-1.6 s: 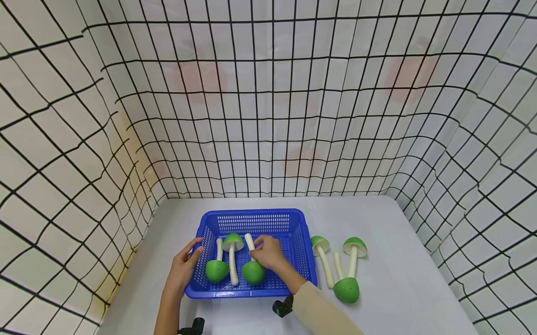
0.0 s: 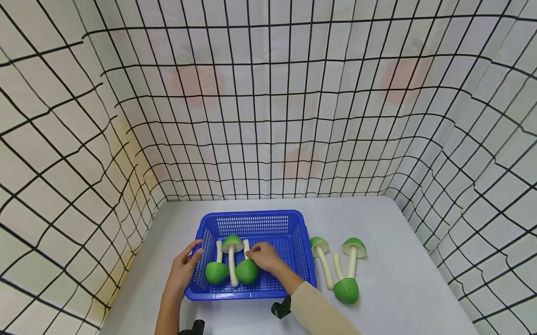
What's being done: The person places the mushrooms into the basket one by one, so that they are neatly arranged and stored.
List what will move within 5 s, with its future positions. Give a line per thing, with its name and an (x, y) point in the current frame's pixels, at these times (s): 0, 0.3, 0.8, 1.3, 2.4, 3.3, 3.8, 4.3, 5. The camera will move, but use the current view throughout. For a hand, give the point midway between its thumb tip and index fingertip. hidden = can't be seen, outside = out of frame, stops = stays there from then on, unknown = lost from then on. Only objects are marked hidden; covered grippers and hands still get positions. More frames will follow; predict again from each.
right hand: (252, 251) (255, 248) (266, 245) (276, 245) (336, 244) (351, 250) (355, 259) (355, 260) (356, 252)

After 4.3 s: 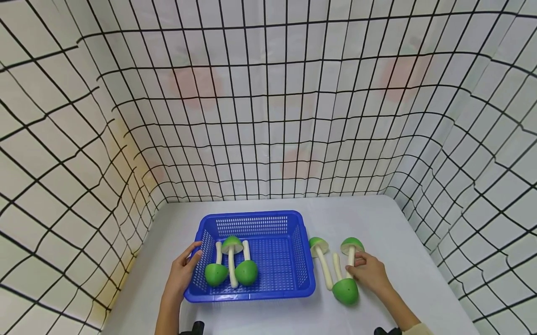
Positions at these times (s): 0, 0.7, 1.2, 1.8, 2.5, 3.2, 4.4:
green-capped toy mushroom: (352, 253) (353, 246) (351, 236) (340, 231) (318, 225) (293, 228) (267, 240)
right hand: (355, 260) (356, 252) (354, 243) (343, 238) (322, 231) (296, 235) (270, 244)

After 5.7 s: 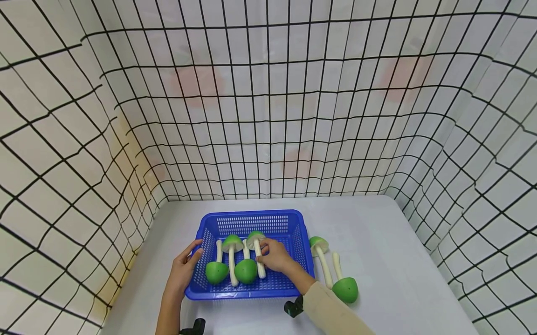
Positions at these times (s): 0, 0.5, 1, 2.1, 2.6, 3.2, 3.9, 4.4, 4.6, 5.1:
right hand: (261, 252) (262, 254) (264, 252) (280, 239) (292, 236) (308, 235) (329, 243) (343, 252) (344, 254) (343, 262)

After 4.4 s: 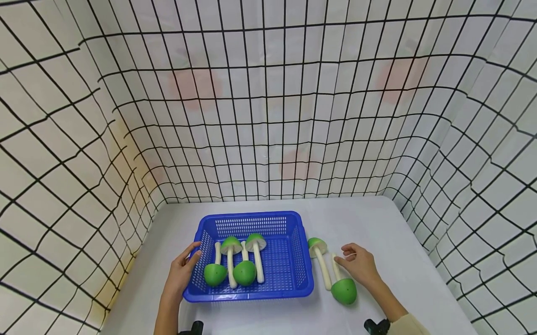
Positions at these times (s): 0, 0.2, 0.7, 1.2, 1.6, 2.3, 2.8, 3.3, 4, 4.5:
green-capped toy mushroom: (341, 283) (341, 283) (341, 284) (343, 287) (344, 277) (338, 258) (322, 249) (305, 250) (285, 256) (279, 257)
right hand: (341, 253) (343, 255) (341, 263) (341, 265) (344, 254) (339, 236) (324, 226) (308, 226) (287, 233) (281, 234)

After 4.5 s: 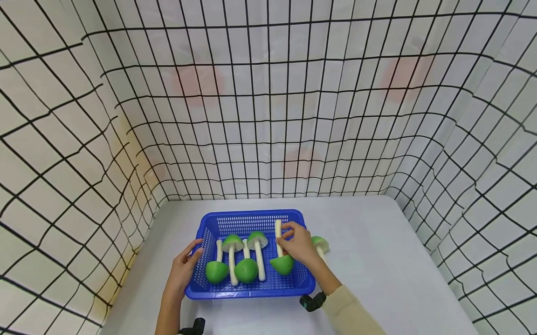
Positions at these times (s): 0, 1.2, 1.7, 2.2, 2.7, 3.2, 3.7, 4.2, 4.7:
green-capped toy mushroom: (281, 256) (273, 266) (274, 267) (274, 265) stops
right hand: (283, 233) (274, 245) (274, 247) (275, 248) (275, 249) (274, 247) (278, 241) (290, 235) (306, 233)

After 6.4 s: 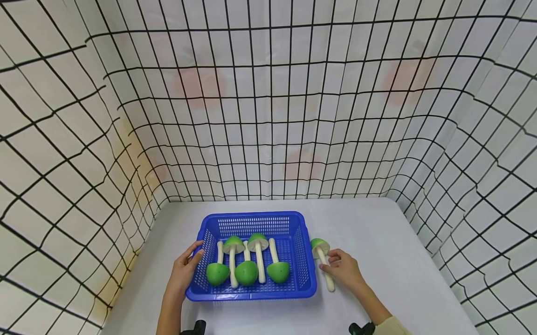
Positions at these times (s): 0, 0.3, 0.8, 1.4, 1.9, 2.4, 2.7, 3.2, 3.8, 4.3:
green-capped toy mushroom: (322, 256) (322, 256) (323, 256) (330, 249) (329, 238) (323, 230) (316, 228) (305, 227) (296, 230) (288, 233)
right hand: (327, 260) (327, 261) (327, 262) (333, 255) (332, 246) (324, 238) (319, 235) (307, 234) (298, 237) (290, 239)

